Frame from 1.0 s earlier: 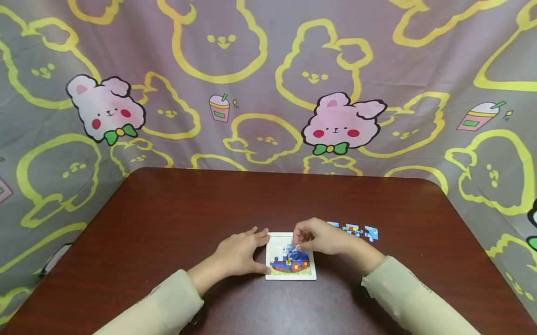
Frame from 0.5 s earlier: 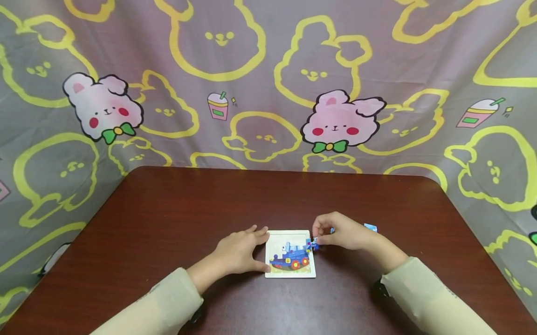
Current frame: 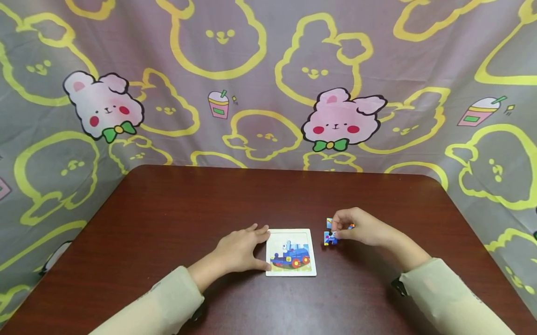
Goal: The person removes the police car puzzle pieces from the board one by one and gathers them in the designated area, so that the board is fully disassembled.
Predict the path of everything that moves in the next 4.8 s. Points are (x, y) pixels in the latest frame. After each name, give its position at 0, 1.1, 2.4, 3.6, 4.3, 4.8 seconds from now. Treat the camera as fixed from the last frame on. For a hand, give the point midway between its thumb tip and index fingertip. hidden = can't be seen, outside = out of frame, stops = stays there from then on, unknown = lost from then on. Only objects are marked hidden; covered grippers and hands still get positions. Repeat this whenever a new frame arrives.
right hand: (335, 235) (340, 239) (292, 247) (288, 249) (287, 254) (287, 253)

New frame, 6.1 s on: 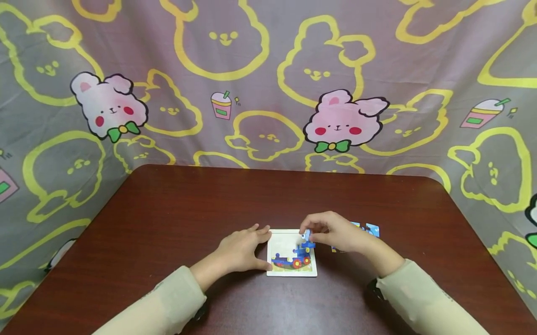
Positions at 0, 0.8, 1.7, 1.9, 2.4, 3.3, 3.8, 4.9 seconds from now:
blue puzzle piece with cartoon eye: (306, 242) (339, 239) (360, 244) stops
right hand: (304, 238) (338, 234) (358, 239) (356, 240) (358, 238) (301, 252) (297, 257) (299, 256)

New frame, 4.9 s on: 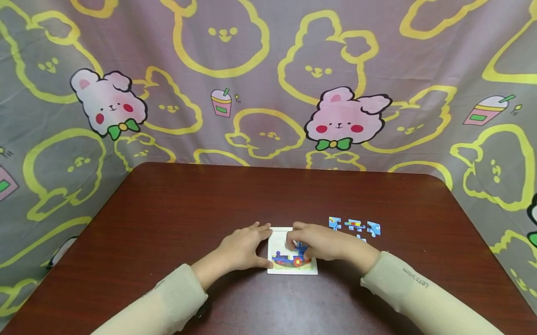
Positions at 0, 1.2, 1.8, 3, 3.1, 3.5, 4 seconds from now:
blue puzzle piece with car rear: (302, 248) (303, 247) (307, 247) (345, 246) (347, 246) (363, 246) (377, 245)
right hand: (299, 255) (299, 250) (303, 246) (341, 244) (344, 244) (358, 243) (372, 241)

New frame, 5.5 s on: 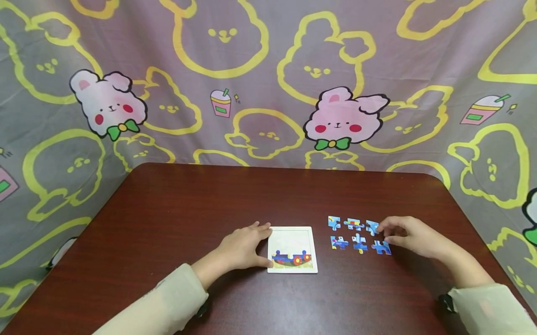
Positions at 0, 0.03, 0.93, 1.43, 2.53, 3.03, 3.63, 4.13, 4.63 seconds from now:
right hand: (379, 238) (378, 238) (299, 242) (282, 254) (281, 257) (281, 255) (280, 257) (280, 252) (289, 250)

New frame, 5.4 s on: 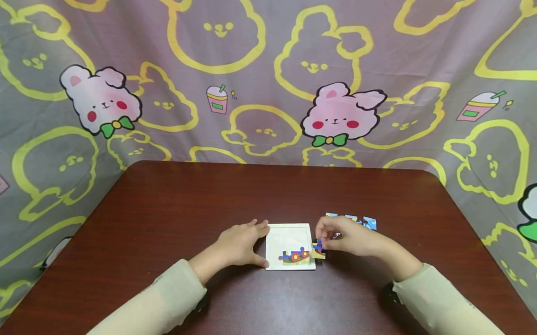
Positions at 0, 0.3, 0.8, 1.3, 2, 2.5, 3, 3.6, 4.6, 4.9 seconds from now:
corner puzzle piece with car bumper: (318, 250) (331, 252) (341, 259) (342, 264) stops
right hand: (320, 245) (334, 247) (343, 253) (346, 251) (304, 252) (295, 257) (296, 258) (296, 256) (292, 256) (297, 254)

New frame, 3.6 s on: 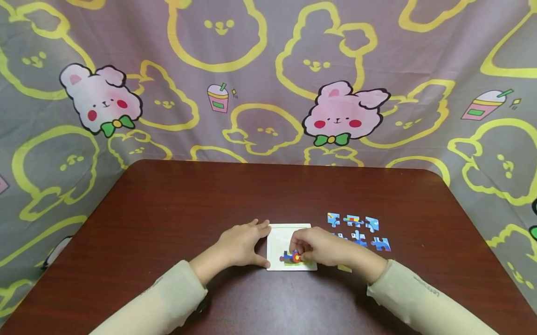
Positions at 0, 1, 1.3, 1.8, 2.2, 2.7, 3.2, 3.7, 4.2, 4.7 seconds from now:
edge puzzle piece with red wheel: (292, 259) (290, 258) (295, 256) (314, 253) (339, 254) (362, 257) (368, 263) stops
right hand: (297, 257) (293, 257) (298, 255) (320, 252) (344, 252) (367, 255) (370, 260) (372, 258) (346, 249) (311, 250)

